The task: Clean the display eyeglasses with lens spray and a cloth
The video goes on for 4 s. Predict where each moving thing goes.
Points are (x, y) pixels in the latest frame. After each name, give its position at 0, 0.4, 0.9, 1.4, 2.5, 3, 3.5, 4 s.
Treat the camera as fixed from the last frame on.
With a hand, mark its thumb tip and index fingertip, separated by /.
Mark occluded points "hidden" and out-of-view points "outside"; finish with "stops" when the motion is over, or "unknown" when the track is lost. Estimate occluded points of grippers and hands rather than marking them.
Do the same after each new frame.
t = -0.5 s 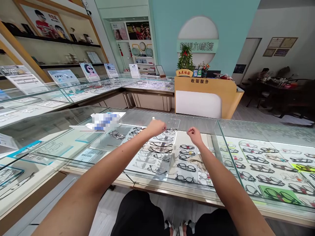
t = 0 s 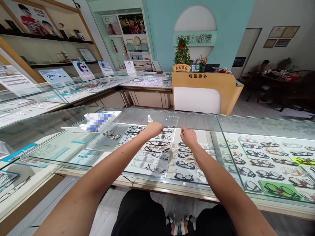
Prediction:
dark-framed eyeglasses with pale temples: hidden hidden (165, 131) (179, 117) (182, 120) stops
left hand: (161, 130)/(161, 132) (160, 131)/(160, 132) (165, 127)/(165, 128) (178, 116)/(177, 118) (182, 122)/(181, 122) (180, 120)/(180, 120) (180, 122)/(181, 123) (180, 119)/(180, 121)
right hand: (184, 134)/(182, 133) (183, 132)/(181, 132) (181, 134)/(179, 133) (184, 130)/(182, 128) (184, 123)/(183, 125) (188, 121)/(186, 122) (198, 116)/(200, 110) (186, 123)/(183, 118)

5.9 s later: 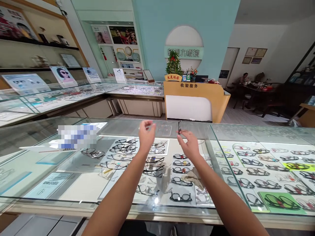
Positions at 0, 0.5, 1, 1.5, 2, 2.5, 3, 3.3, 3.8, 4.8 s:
dark-framed eyeglasses with pale temples: (179, 131) (181, 131) (185, 128) (175, 134) (174, 135) (181, 130) (181, 131) (181, 131) (183, 130) (190, 126)
small lens spray bottle: (142, 133) (142, 132) (162, 128) (165, 135) (166, 134) (172, 136) (150, 127) (148, 130) (148, 131) (149, 133)
beige cleaning cloth: (193, 177) (193, 177) (193, 177) (193, 177) (193, 177) (193, 177) (193, 177) (193, 177) (193, 177) (197, 170)
left hand: (155, 124)/(152, 123) (149, 131)/(140, 130) (161, 123)/(165, 120) (165, 127)/(169, 135) (167, 128)/(170, 135) (174, 133)/(172, 140) (153, 130)/(152, 128) (150, 133)/(148, 131) (151, 132)/(144, 126) (193, 160)/(191, 162)
right hand: (178, 136)/(176, 134) (180, 134)/(177, 134) (186, 130)/(180, 131) (176, 135)/(170, 138) (176, 135)/(170, 139) (182, 130)/(177, 133) (183, 130)/(177, 133) (183, 130)/(177, 133) (185, 129)/(180, 131) (191, 125)/(186, 128)

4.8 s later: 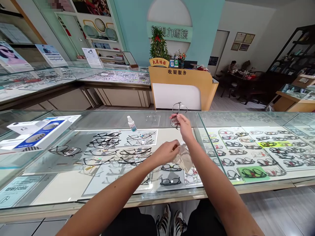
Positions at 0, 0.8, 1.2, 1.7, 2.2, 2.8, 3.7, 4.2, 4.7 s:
dark-framed eyeglasses with pale temples: (176, 115) (163, 124) (161, 126) (161, 127) (159, 128) (162, 126) (160, 127) (162, 126) (163, 125)
beige cleaning cloth: (184, 158) (158, 118) (156, 122) (157, 123) (154, 122) (155, 120) (155, 121) (156, 120) (158, 125)
left hand: (180, 148)/(178, 151) (156, 120)/(153, 120) (155, 120)/(151, 119) (158, 120)/(157, 128) (158, 121)/(157, 125) (157, 123)/(158, 120) stops
right hand: (177, 114)/(172, 117) (164, 122)/(161, 128) (161, 125)/(157, 132) (160, 127)/(157, 134) (159, 128)/(155, 135) (162, 126)/(158, 131) (160, 127)/(157, 133) (162, 126)/(158, 131) (165, 122)/(161, 128)

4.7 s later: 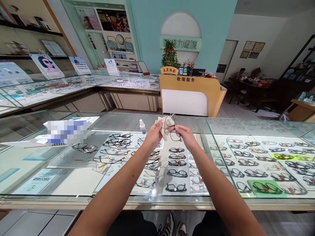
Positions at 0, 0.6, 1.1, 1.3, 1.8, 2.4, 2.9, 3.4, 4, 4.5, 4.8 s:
dark-framed eyeglasses with pale temples: (173, 128) (174, 125) (175, 124) (174, 124) (175, 123) (175, 123) (176, 123) (188, 118) (181, 122) (178, 129) (176, 126)
beige cleaning cloth: (169, 129) (171, 135) (172, 135) (172, 134) (173, 136) (172, 136) (173, 135) (187, 154) (188, 165) stops
right hand: (175, 126)/(170, 131) (175, 125)/(169, 127) (177, 125)/(172, 126) (176, 125)/(170, 126) (177, 124)/(172, 125) (177, 124)/(172, 125) (177, 124)/(174, 127) (190, 118)/(186, 120) (185, 123)/(181, 127) (181, 129)/(179, 135) (189, 122)/(186, 120)

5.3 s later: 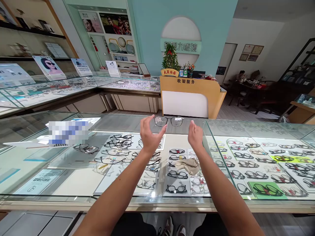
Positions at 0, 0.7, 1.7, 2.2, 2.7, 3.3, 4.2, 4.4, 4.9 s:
dark-framed eyeglasses with pale temples: (169, 121) (170, 122) (172, 123) (176, 127) (175, 128) (175, 129) (173, 128) (171, 128) (163, 124)
left hand: (165, 125)/(155, 116) (167, 126)/(156, 117) (168, 127)/(159, 117) (171, 131)/(167, 120) (171, 132)/(167, 120) (171, 131)/(167, 120) (173, 130)/(173, 133) (173, 130)/(172, 132) (164, 126)/(163, 128)
right hand: (192, 121)/(192, 132) (188, 122)/(184, 118) (187, 121)/(182, 122) (178, 127)/(176, 128) (176, 128)/(175, 130) (175, 129)/(174, 130) (174, 131)/(172, 130) (173, 133)/(170, 130) (184, 129)/(180, 129)

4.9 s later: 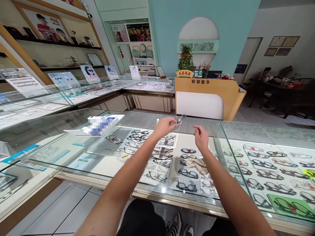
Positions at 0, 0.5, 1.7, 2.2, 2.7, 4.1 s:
dark-framed eyeglasses with pale temples: (177, 122) (167, 137) (167, 137) (167, 137) hidden hidden
thin black-rimmed eyeglasses: (131, 151) hidden (135, 151) (144, 147) (188, 129) (186, 130)
left hand: (177, 125)/(177, 126) (166, 132)/(166, 131) (128, 151)/(131, 151) (143, 145)/(140, 146) (187, 128)/(184, 130) (185, 131)/(184, 134)
right hand: (197, 129)/(193, 128) (195, 131)/(191, 131) (193, 133)/(190, 133) (193, 133)/(192, 133) (188, 131)/(189, 132) (203, 126)/(204, 123)

